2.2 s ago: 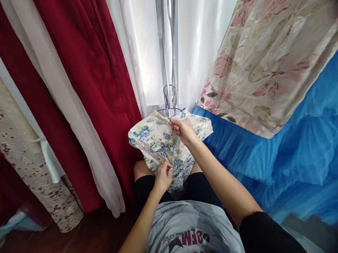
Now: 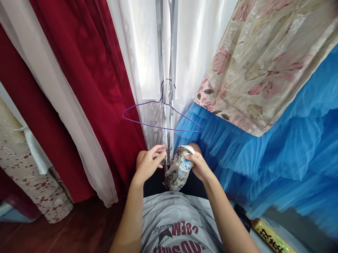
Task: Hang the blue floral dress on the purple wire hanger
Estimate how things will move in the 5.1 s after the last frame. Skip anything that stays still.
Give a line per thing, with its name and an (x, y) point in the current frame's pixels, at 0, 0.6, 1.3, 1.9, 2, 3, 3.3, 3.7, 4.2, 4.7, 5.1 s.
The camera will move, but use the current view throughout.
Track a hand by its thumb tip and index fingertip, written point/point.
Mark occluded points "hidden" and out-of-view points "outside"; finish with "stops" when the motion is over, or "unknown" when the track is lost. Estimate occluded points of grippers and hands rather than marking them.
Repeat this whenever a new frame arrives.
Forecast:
blue floral dress: (178, 167) (183, 154) (169, 148) (164, 144) (165, 144) (136, 173) (124, 177) (164, 143) (165, 148) stops
purple wire hanger: (162, 112) (162, 112) (162, 112) (162, 112) (159, 105) (114, 121) (133, 138) (179, 107) (171, 106) (174, 105) (174, 105)
left hand: (169, 154)/(170, 146) (167, 157)/(161, 162) (134, 144)/(130, 143) (140, 103)/(144, 99) (142, 105)/(143, 98) (132, 109)/(130, 123) (171, 117)/(172, 116) unknown
right hand: (183, 157)/(181, 156) (207, 114)/(208, 116) (182, 114)/(186, 117) (181, 120)/(183, 121) (183, 119)/(185, 120) (168, 159)/(165, 151) (168, 151)/(169, 124) (197, 130)/(202, 119) (200, 128)/(200, 109) (176, 158)/(177, 164) (178, 160)/(180, 169)

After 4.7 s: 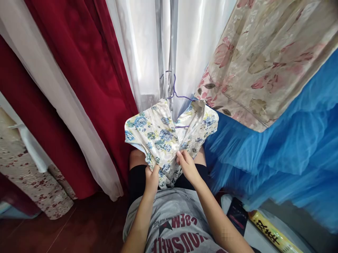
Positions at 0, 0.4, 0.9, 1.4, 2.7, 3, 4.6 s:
blue floral dress: (168, 144) (167, 144) (173, 139) (171, 135) (185, 133) (172, 142) (187, 141)
left hand: (159, 165)/(158, 160) (149, 163)/(140, 156) (177, 160)/(178, 164) (179, 162)/(179, 164) (140, 127)/(140, 130) (130, 126)/(133, 130) (179, 143)/(173, 144)
right hand: (176, 154)/(177, 161) (178, 157)/(181, 165) (181, 147)/(181, 154) (176, 101)/(176, 107) (189, 141)/(188, 146) (184, 144)/(185, 151) (187, 152)/(191, 160)

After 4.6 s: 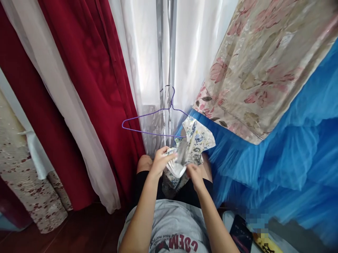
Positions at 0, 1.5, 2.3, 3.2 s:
blue floral dress: (185, 151) (196, 186) (173, 167) (165, 150)
left hand: (176, 154)/(171, 154) (153, 159)/(149, 162) (144, 154)/(143, 155) (128, 132)/(130, 130)
right hand: (185, 163)/(189, 171) (232, 200)/(229, 194) (192, 148)/(190, 146) (180, 137)/(187, 141)

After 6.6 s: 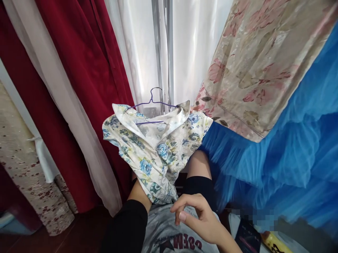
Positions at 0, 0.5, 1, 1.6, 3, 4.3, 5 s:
blue floral dress: hidden hidden (157, 152) (160, 155) (165, 154) (174, 176) (192, 167)
right hand: (177, 214)/(171, 214) (174, 200)/(170, 205) (168, 164)/(171, 167) (170, 166)/(175, 176) (167, 129)/(168, 136) (175, 177)/(175, 169) (205, 145)/(208, 146)

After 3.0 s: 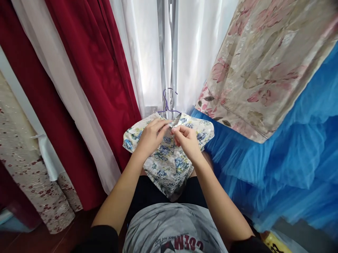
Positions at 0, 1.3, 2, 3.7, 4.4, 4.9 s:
blue floral dress: (169, 153) (177, 175) (195, 166) (172, 150) (166, 146) (129, 187)
purple wire hanger: (168, 110) (168, 110) (168, 110) (165, 112) (140, 111) (134, 145)
left hand: (167, 127)/(171, 124) (178, 150)/(180, 154) (171, 178)/(164, 177) (145, 114)/(143, 118) (140, 117)/(140, 117) (160, 135)/(163, 122)
right hand: (172, 127)/(173, 134) (178, 176)/(177, 168) (209, 144)/(212, 145) (192, 120)/(190, 126) (181, 125)/(179, 128) (175, 153)/(170, 125)

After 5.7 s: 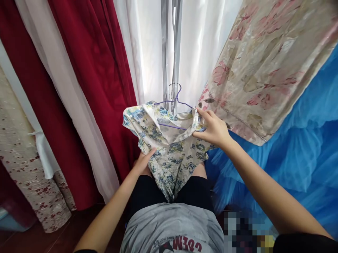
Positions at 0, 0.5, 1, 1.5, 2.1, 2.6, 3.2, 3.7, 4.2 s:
blue floral dress: (170, 149) (173, 152) (169, 152) (168, 152) (175, 150) (173, 149) (175, 151) (173, 152) (179, 149)
purple wire hanger: (175, 108) (178, 116) stops
left hand: (154, 148)/(153, 141) (168, 176)/(166, 172) (171, 190)/(170, 182) (172, 194)/(170, 186) (176, 179)/(174, 173) (179, 173)/(180, 175) (170, 151)/(172, 149) (169, 110)/(170, 115) (139, 135)/(138, 141)
right hand: (195, 132)/(197, 110) (194, 159)/(194, 148) (180, 163)/(185, 171) (179, 165)/(182, 169) (175, 175)/(176, 181) (186, 156)/(184, 160) (178, 125)/(177, 129) (176, 132)/(179, 137) (178, 149)/(178, 153)

